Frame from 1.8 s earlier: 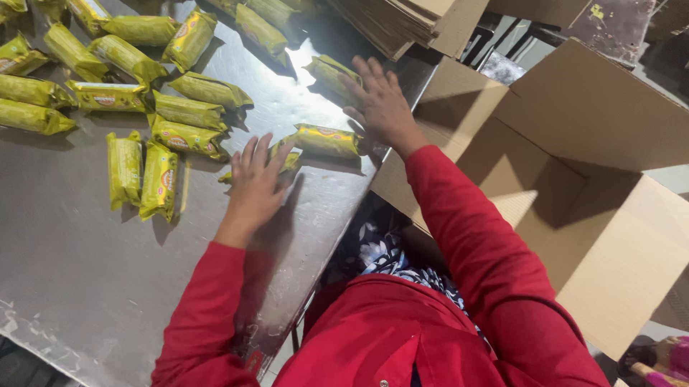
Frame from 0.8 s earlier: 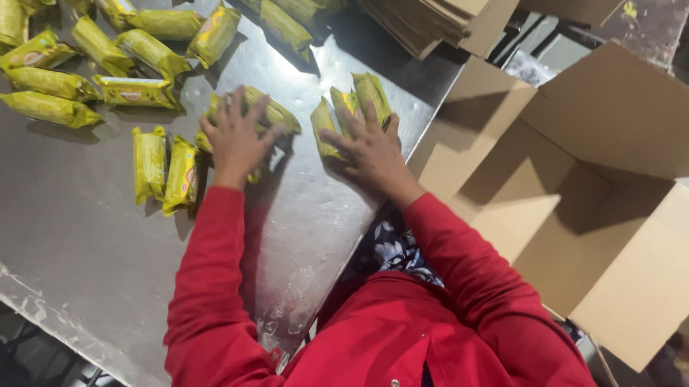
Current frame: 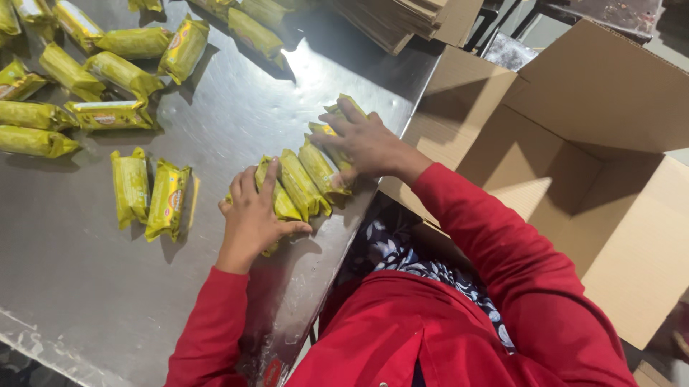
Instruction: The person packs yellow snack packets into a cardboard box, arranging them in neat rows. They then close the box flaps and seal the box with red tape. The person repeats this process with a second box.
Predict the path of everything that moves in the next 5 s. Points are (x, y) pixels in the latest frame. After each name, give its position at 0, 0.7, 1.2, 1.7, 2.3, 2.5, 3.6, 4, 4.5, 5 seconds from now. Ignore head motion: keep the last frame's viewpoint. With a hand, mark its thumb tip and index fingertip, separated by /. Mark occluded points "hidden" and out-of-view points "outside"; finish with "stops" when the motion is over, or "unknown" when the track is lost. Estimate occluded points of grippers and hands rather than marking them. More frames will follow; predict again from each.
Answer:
bunch of yellow snack packets: (301, 181) (344, 193) (600, 215) (540, 224) (534, 235) (518, 228) (476, 226) stops
bunch of yellow snack packets: hidden hidden hidden hidden hidden hidden (313, 191) (320, 133) (257, 188) (268, 184)
left hand: (310, 232)/(276, 161) (305, 216)/(273, 158) (439, 216)/(466, 159) (485, 209)/(495, 167) (472, 236)/(490, 196) (466, 209)/(481, 169) (294, 153)/(280, 122) (243, 136)/(222, 113) (244, 206)/(220, 168) (268, 198)/(243, 172)
right hand: (339, 190)/(310, 136) (338, 200)/(315, 144) (481, 230)/(514, 176) (502, 215)/(522, 185) (496, 238)/(507, 206) (492, 236)/(504, 206) (315, 218)/(303, 160) (315, 151)/(334, 106) (286, 204)/(280, 157) (331, 145)/(330, 116)

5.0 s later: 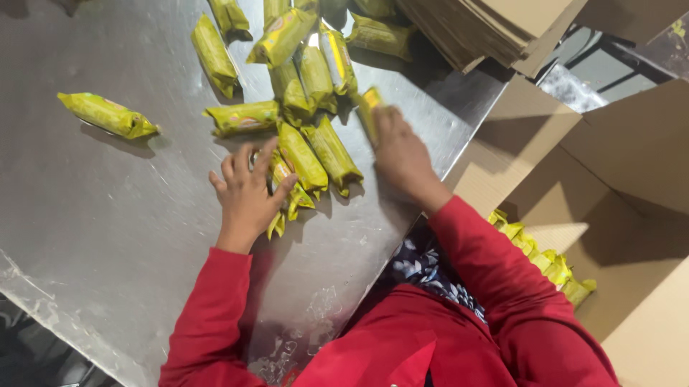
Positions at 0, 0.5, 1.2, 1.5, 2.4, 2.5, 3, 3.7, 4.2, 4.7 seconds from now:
bunch of yellow snack packets: (299, 167) (314, 169) (323, 160) (333, 186) (322, 187) (329, 190) (582, 211) (550, 231) (557, 229) (555, 217)
left hand: (297, 180)/(275, 148) (302, 201)/(281, 162) (319, 187)/(292, 138) (322, 218)/(295, 162) (315, 223)/(292, 157) (321, 229)/(299, 165) (512, 224)/(564, 176) (534, 231)/(546, 198) (544, 230)/(561, 199) (387, 72)/(365, 42)
right hand: (372, 140)/(377, 111) (356, 81)/(361, 68) (356, 148)/(353, 110) (363, 202)/(359, 138) (358, 217)/(333, 153) (361, 226)/(348, 161) (551, 247)/(613, 200) (539, 246)/(569, 221) (554, 230)/(575, 219) (567, 232)/(589, 221)

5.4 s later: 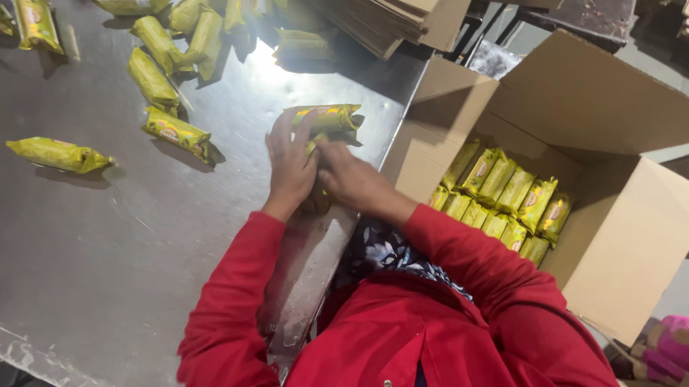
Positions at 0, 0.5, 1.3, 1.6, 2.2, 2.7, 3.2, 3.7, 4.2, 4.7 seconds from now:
bunch of yellow snack packets: (318, 145) (286, 172) (305, 162) (308, 169) (315, 176) (299, 181) (297, 185) (292, 181) (309, 178) (543, 138)
left hand: (322, 150)/(313, 112) (298, 181)/(273, 145) (316, 203)/(289, 156) (317, 201)/(291, 158) (268, 157)/(236, 126) (273, 216)/(259, 185) (293, 241)/(271, 167) (300, 227)/(272, 165) (305, 222)/(287, 164) (492, 127)/(540, 115)
right hand: (322, 169)/(316, 140) (295, 152)/(285, 130) (341, 124)/(338, 102) (336, 164)/(336, 137) (350, 166)/(353, 134) (342, 170)/(335, 144) (338, 209)/(305, 154) (340, 210)/(295, 150) (342, 200)/(324, 147) (549, 165)/(579, 139)

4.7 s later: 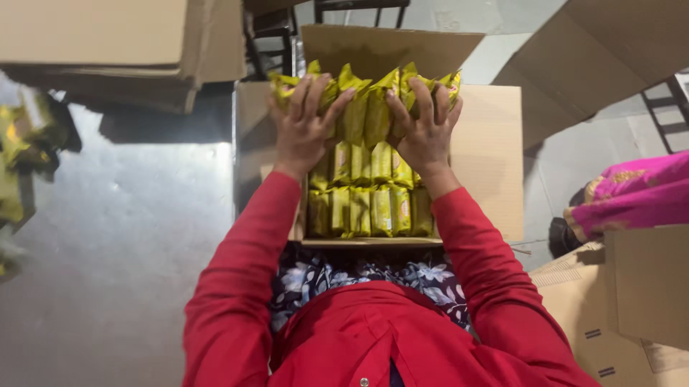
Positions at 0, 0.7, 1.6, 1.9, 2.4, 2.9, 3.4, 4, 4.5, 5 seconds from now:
bunch of yellow snack packets: (366, 105) (378, 118) (378, 115) (381, 110) (377, 123) (377, 123) (377, 123) (377, 123) hidden hidden
flat cardboard divider sheet: hidden hidden (128, 8) (128, 8) (125, 3) (136, 13) outside outside (400, 109) (400, 153)
left hand: (326, 113)/(349, 89) (364, 144)/(368, 94) (381, 141)/(374, 108) (381, 140)/(375, 106) (249, 30)/outside (220, 71)/(198, 34) outside outside (142, 47)/outside (384, 251)/(396, 198)
right hand: (387, 125)/(390, 96) (390, 147)/(397, 95) (387, 131)/(394, 106) (387, 134)/(402, 135) (371, 153)/(377, 130) (370, 156)/(376, 133) (337, 133)/(333, 114) (323, 31)/(321, 33) (521, 183)/(520, 180) (468, 212)/(468, 208)

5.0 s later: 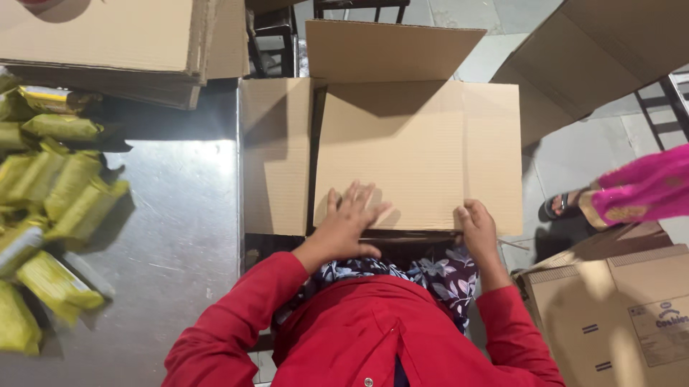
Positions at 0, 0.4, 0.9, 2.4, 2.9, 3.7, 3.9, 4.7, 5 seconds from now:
flat cardboard divider sheet: (390, 156) (388, 157) (385, 164) (371, 159) stops
bunch of yellow snack packets: hidden hidden hidden (78, 194) (106, 231) (81, 275) (72, 294) (74, 315) (75, 326)
left hand: (377, 254)/(388, 201) (380, 251)/(389, 213) (385, 239)/(382, 209) (177, 165)/(128, 138) (178, 195)/(144, 174) (147, 259)/(134, 241) (190, 261)/(172, 238) (169, 317)/(145, 297) (201, 341)/(115, 304)
right hand: (458, 212)/(458, 208) (446, 207)/(450, 208) (437, 213)/(452, 212) (363, 68)/(371, 7) (261, 160)/(244, 107) (195, 217)/(176, 178) (186, 233)/(170, 203) (161, 223)/(151, 186) (229, 266)/(147, 230)

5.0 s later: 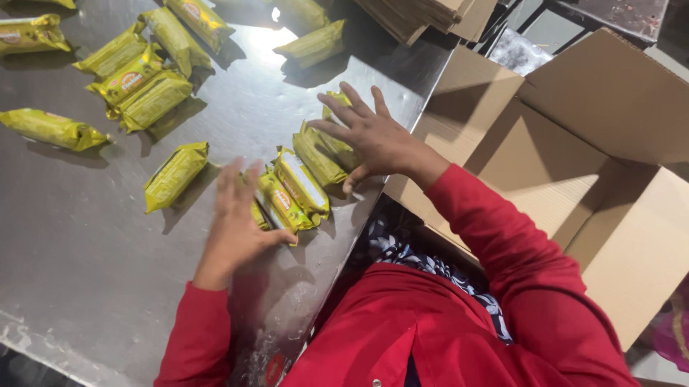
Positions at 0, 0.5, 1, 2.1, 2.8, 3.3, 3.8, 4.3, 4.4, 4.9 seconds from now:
bunch of yellow snack packets: (307, 172) (306, 153) (435, 180) (542, 229) (505, 228) stops
bunch of yellow snack packets: (131, 81) (131, 81) (131, 81) (131, 81) (131, 81) (152, 81) (236, 140) (243, 140) (243, 145) (250, 158)
yellow snack packet: (175, 176) (175, 176) (175, 176) (175, 176) (250, 162) (338, 131) (294, 148) stops
yellow snack packet: (312, 44) (312, 44) (312, 44) (312, 44) (312, 44) (312, 44) (301, 48) (323, 69) (344, 107) (328, 131)
yellow snack packet: (304, 11) (304, 11) (304, 11) (304, 11) (304, 11) (304, 11) (304, 11) (304, 11) (304, 11) (343, 63)
left hand: (298, 239)/(260, 165) (301, 206)/(270, 134) (344, 220)/(331, 162) (493, 233)/(508, 196) (260, 171)/(250, 146) (150, 61)/(122, 36) (253, 166)/(225, 112) (277, 167)/(260, 121) (272, 174)/(250, 131) (278, 194)/(262, 143)
right hand: (351, 194)/(313, 121) (341, 176)/(301, 103) (379, 180)/(381, 126) (500, 240)/(528, 212) (349, 168)/(335, 122) (318, 163)/(306, 132) (297, 72)/(287, 40) (328, 101)/(336, 56) (339, 134)/(359, 102) (356, 90)/(351, 61)

